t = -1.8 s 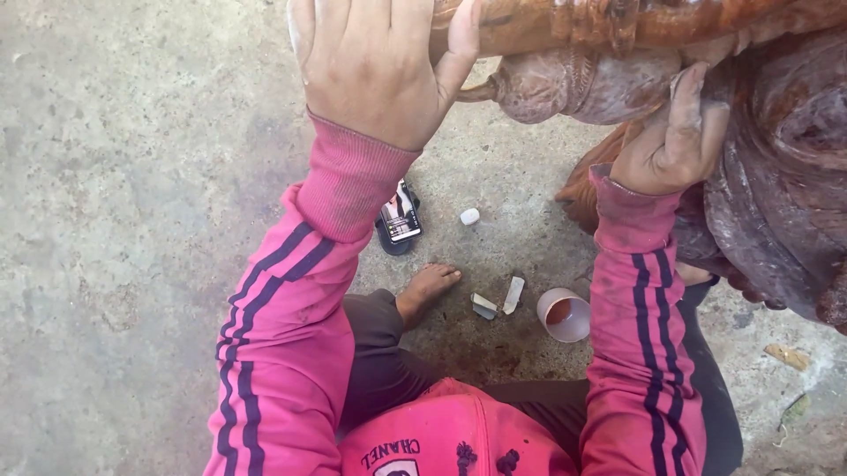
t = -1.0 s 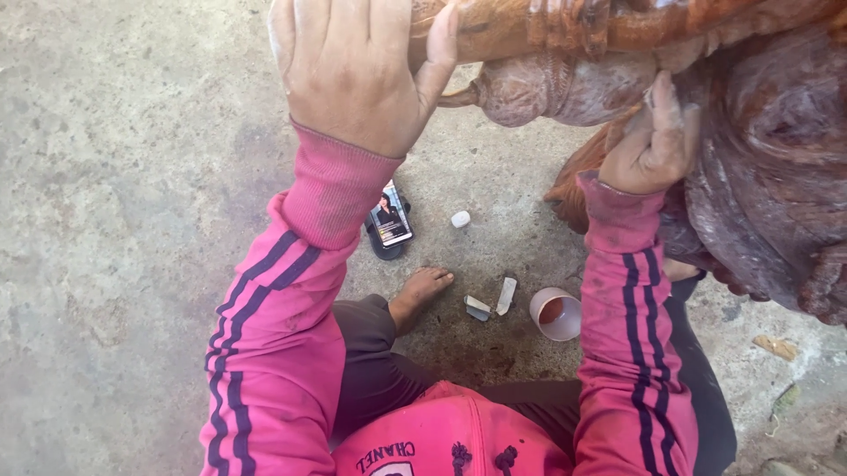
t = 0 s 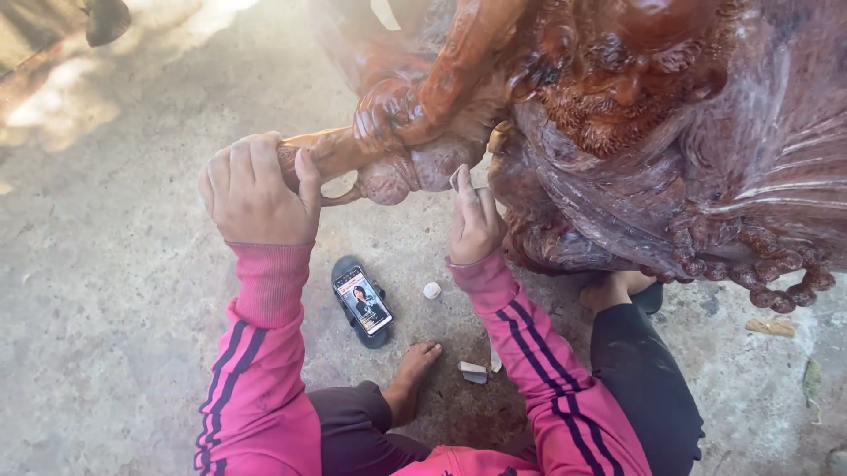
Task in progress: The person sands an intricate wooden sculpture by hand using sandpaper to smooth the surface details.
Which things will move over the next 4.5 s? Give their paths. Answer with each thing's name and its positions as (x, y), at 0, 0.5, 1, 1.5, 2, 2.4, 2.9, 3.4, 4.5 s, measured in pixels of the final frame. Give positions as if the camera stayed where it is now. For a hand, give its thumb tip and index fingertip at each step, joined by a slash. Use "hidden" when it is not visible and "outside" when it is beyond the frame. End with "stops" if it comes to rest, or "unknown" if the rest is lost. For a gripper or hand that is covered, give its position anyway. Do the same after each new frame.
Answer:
folded gray sandpaper: (455, 178) (457, 166) (454, 161) (465, 162) (475, 164) (480, 161) (487, 158) (493, 154) (509, 139)
left hand: (303, 148)/(277, 140) (305, 151)/(281, 139) (303, 148)/(279, 139) (305, 149)/(281, 142) (306, 152)/(281, 141) (314, 144)/(288, 133) (319, 136)/(293, 127) (320, 139)/(294, 129) unknown
right hand: (459, 192)/(456, 166) (462, 176)/(463, 149) (455, 178)/(458, 149) (453, 180)/(447, 150) (473, 175)/(477, 149) (485, 158)/(482, 145) (496, 138)/(497, 126) (482, 147)/(502, 120) (511, 145)/(501, 108)

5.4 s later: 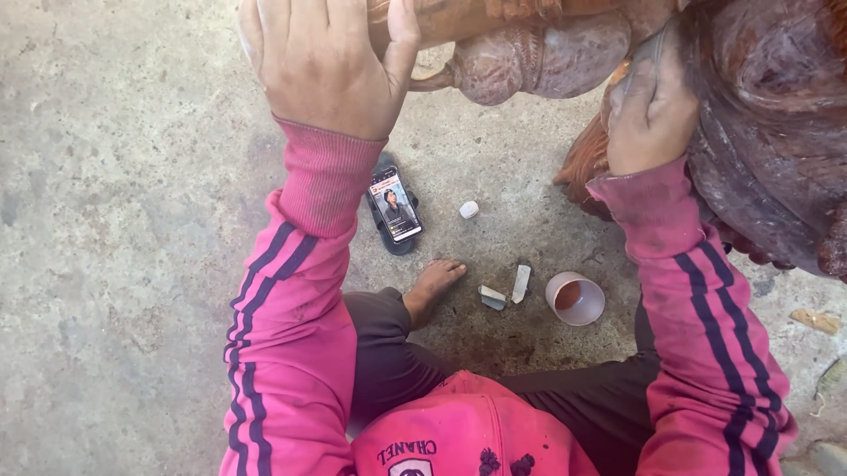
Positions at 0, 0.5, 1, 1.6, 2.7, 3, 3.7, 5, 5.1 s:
folded gray sandpaper: (635, 69) (640, 64) hidden hidden hidden hidden (593, 60) hidden hidden
right hand: (644, 66)/(662, 14) (638, 69)/(660, 18) (636, 64)/(624, 50) (622, 70)/(628, 43) (605, 90)/(623, 33) (609, 74)/(606, 35) (581, 85)/(595, 51) (571, 68)/(579, 48) (553, 69)/(566, 46)

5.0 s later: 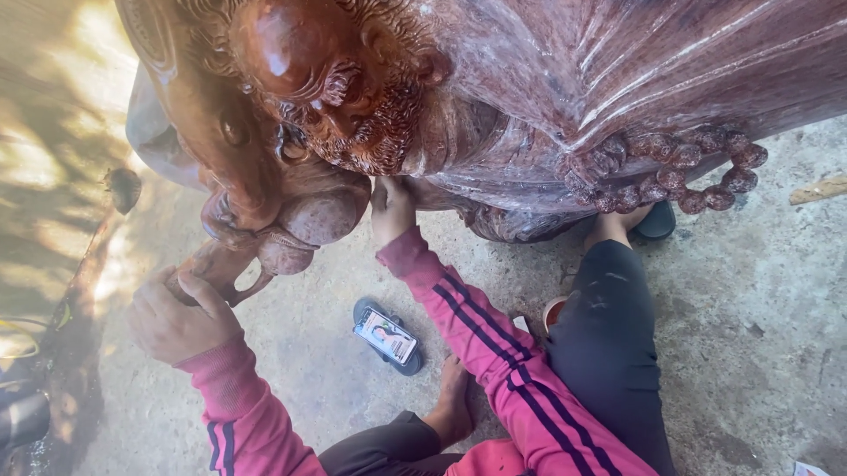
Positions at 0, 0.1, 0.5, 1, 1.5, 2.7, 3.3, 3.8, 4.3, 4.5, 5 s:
folded gray sandpaper: hidden hidden hidden hidden hidden hidden hidden (325, 182) (303, 190) (301, 188) (297, 183)
left hand: (187, 276)/(174, 272) (184, 276)/(171, 270) (184, 273)/(173, 269) (184, 276)/(171, 270) (187, 274)/(174, 270) (187, 274)/(172, 270) (191, 269)/(176, 266) (188, 274)/(174, 279) (177, 286)/(166, 293) (175, 289)/(163, 293) (175, 290)/(169, 305)
right hand: (379, 188)/(374, 175) (372, 194)/(370, 176) (369, 208)/(359, 191) (378, 181)/(368, 188) (371, 191)/(368, 172) (380, 206)/(360, 171) (388, 191)/(370, 165) (339, 192)/(308, 173) (321, 204)/(295, 186) (328, 191)/(304, 172) (311, 213)/(292, 177)

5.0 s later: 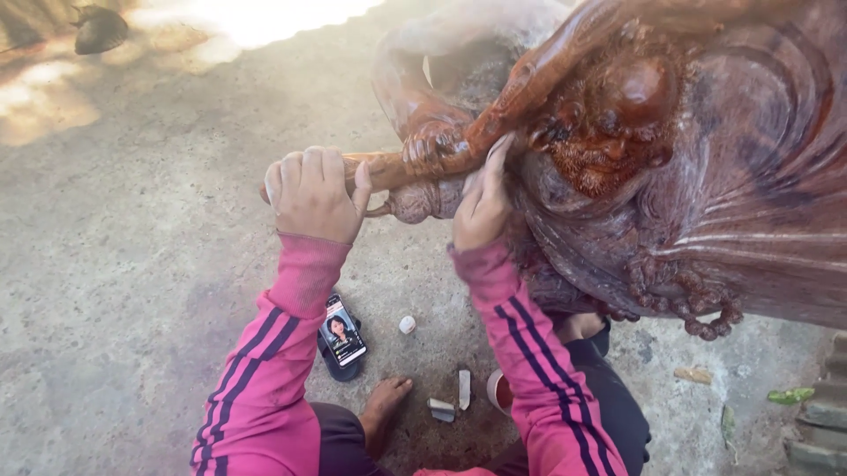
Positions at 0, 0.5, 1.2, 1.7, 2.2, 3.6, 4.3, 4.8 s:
folded gray sandpaper: (498, 147) (478, 171) (476, 144) (485, 131) (535, 89) (541, 95) hidden hidden
right hand: (483, 174)/(501, 140) (472, 194)/(487, 159) (485, 169)/(475, 131) (488, 131)/(477, 100) (555, 121)/(547, 69) (562, 106)/(550, 57) unknown

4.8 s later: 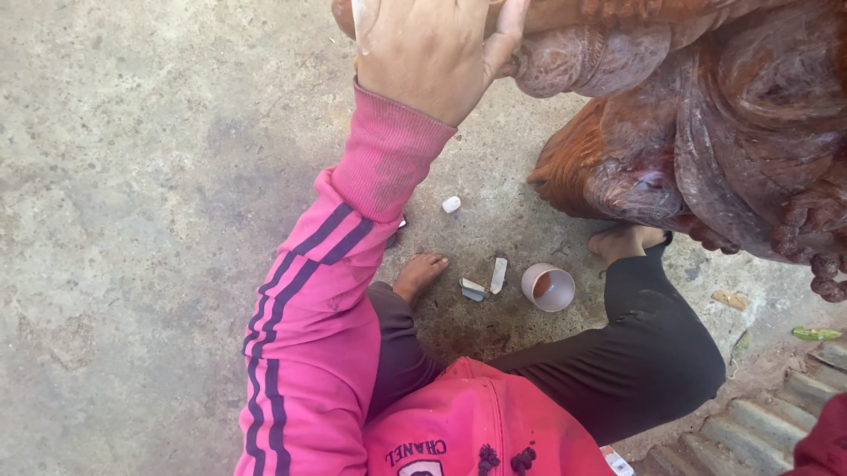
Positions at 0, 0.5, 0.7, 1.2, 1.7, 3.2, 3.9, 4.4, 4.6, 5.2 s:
folded gray sandpaper: hidden outside outside outside outside (669, 64) (700, 62) (619, 45) (693, 45) (687, 49)
left hand: outside (505, 16)/(472, 4) (495, 16)/(462, 5) (496, 12)/(454, 1) outside outside outside unknown

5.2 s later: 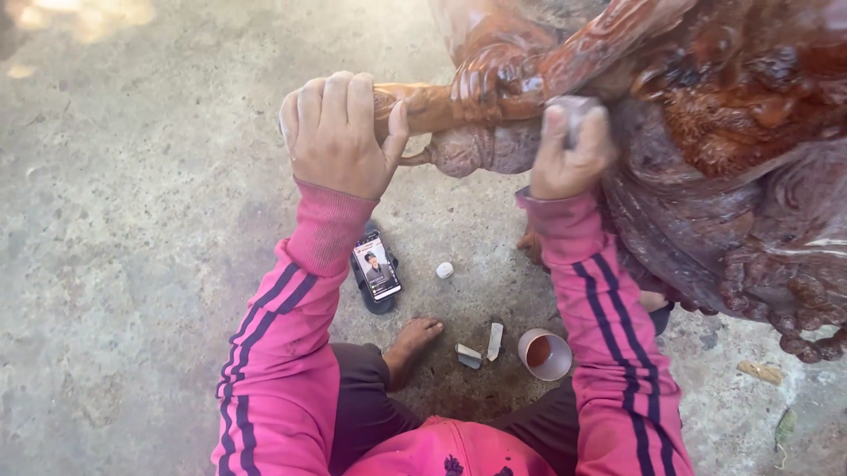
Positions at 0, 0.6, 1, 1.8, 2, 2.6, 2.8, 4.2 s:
folded gray sandpaper: (573, 116) (523, 116) (519, 141) (516, 214) (496, 214) (507, 171) (584, 125) (533, 142)
left hand: (397, 96)/(368, 82) (403, 100)/(366, 90) (403, 104)/(367, 98) (504, 208)/(502, 190) (491, 193)/(489, 174) (478, 182)/(485, 168) (437, 146)/(440, 132) (406, 123)/(365, 88)
right hand: (553, 104)/(554, 127) (526, 107)/(535, 124) (504, 131)/(517, 148) (530, 197)/(511, 197) (505, 210)/(493, 202) (512, 168)/(514, 153) (573, 113)/(587, 109) (517, 130)/(524, 135)

